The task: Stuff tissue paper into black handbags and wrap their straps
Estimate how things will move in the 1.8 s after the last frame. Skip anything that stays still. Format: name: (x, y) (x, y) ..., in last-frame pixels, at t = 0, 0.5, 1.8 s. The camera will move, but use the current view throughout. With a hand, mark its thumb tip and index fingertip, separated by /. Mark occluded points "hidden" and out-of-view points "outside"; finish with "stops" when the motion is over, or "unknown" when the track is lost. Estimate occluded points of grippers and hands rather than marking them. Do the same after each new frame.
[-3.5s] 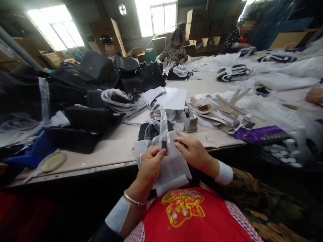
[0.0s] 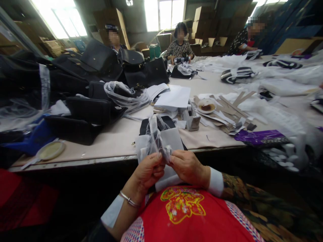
left hand: (163, 155)/(162, 161) (170, 163)/(172, 169) (165, 147)/(159, 153)
right hand: (171, 162)/(172, 168) (170, 153)/(174, 161) (168, 156)/(171, 161)

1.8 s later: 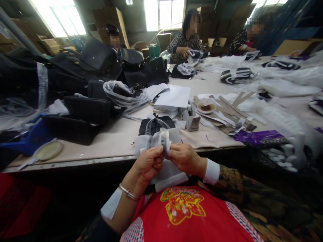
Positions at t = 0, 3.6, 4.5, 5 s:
black handbag with white padding and wrapped straps: (160, 147) (167, 142) (163, 146) (162, 147)
brown and white paper strip: hidden (248, 103) (209, 162) (203, 171)
left hand: (165, 147)/(159, 153) (167, 135)/(165, 150) (164, 139)/(162, 151) (164, 139)/(162, 152)
right hand: (168, 156)/(171, 161) (261, 98)/(259, 103) (197, 137)/(199, 141) (188, 163)/(190, 167)

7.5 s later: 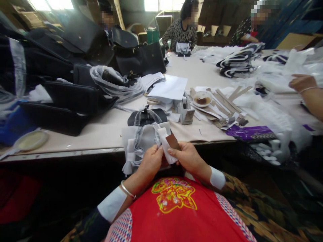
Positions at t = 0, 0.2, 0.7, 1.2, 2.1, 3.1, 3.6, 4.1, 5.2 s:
brown and white paper strip: (180, 149) (178, 149) (175, 154) (181, 158) (182, 172) (167, 153) hidden hidden (158, 148)
left hand: (167, 146)/(168, 149) (164, 145)/(167, 149) (164, 144)/(164, 153) (166, 144)/(166, 151) (159, 142)/(166, 154) (158, 146)/(163, 154) unknown
right hand: (167, 150)/(169, 152) (166, 150)/(169, 154) (170, 153)/(172, 157) (174, 153)/(174, 155) (179, 164)/(178, 167) (172, 148)/(170, 152) (166, 154)/(161, 152) (155, 145)/(160, 147) (159, 142)/(161, 144)

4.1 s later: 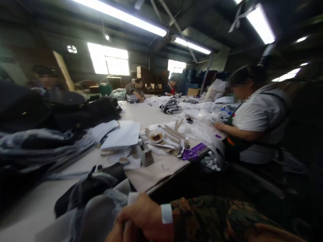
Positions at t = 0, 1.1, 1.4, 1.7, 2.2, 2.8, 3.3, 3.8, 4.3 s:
black handbag with white padding and wrapped straps: (98, 214) (100, 221) (100, 222) (99, 223) (100, 222) (102, 221) (99, 225) stops
left hand: (147, 203)/(145, 205) (121, 224)/(123, 230) (122, 226)/(127, 226) (135, 231)/(128, 213) (139, 220)/(132, 210) (137, 223)/(131, 225) (132, 218)/(128, 221) (132, 221)/(128, 219) (131, 224)/(129, 220)
right hand: (117, 218)/(124, 216) (120, 210)/(124, 210) (118, 212)/(124, 213) (119, 212)/(123, 211) (120, 212)/(124, 211) (124, 223)/(127, 224) (120, 225)/(128, 226) (134, 233)/(128, 224) (117, 236)/(113, 238)

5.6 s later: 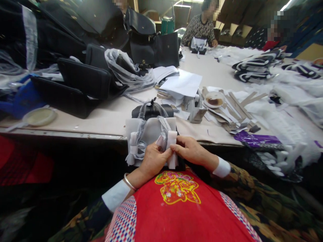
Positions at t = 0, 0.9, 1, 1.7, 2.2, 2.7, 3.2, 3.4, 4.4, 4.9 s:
brown and white paper strip: hidden (165, 147) (164, 146) (178, 146) (167, 145) (165, 148) (164, 148) (165, 147) (165, 147) (163, 149)
right hand: (171, 147)/(174, 150) (163, 141)/(172, 145) (162, 141)/(171, 144) (180, 142)/(182, 147) (172, 142)/(166, 143) (163, 146)/(168, 148) (162, 144)/(165, 146) (164, 144)/(164, 146) (166, 147)/(165, 146) (162, 150)/(168, 146)

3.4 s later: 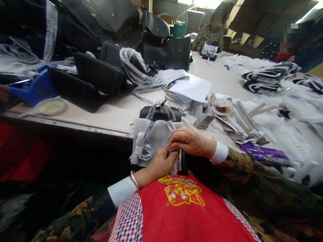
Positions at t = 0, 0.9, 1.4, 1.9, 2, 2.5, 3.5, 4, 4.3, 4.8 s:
right hand: (171, 146)/(171, 148) (172, 149)/(171, 148) (167, 151)/(173, 149) (167, 149)/(169, 149) (166, 150)/(169, 150) (171, 153)/(175, 154) (233, 108)/(228, 108) unknown

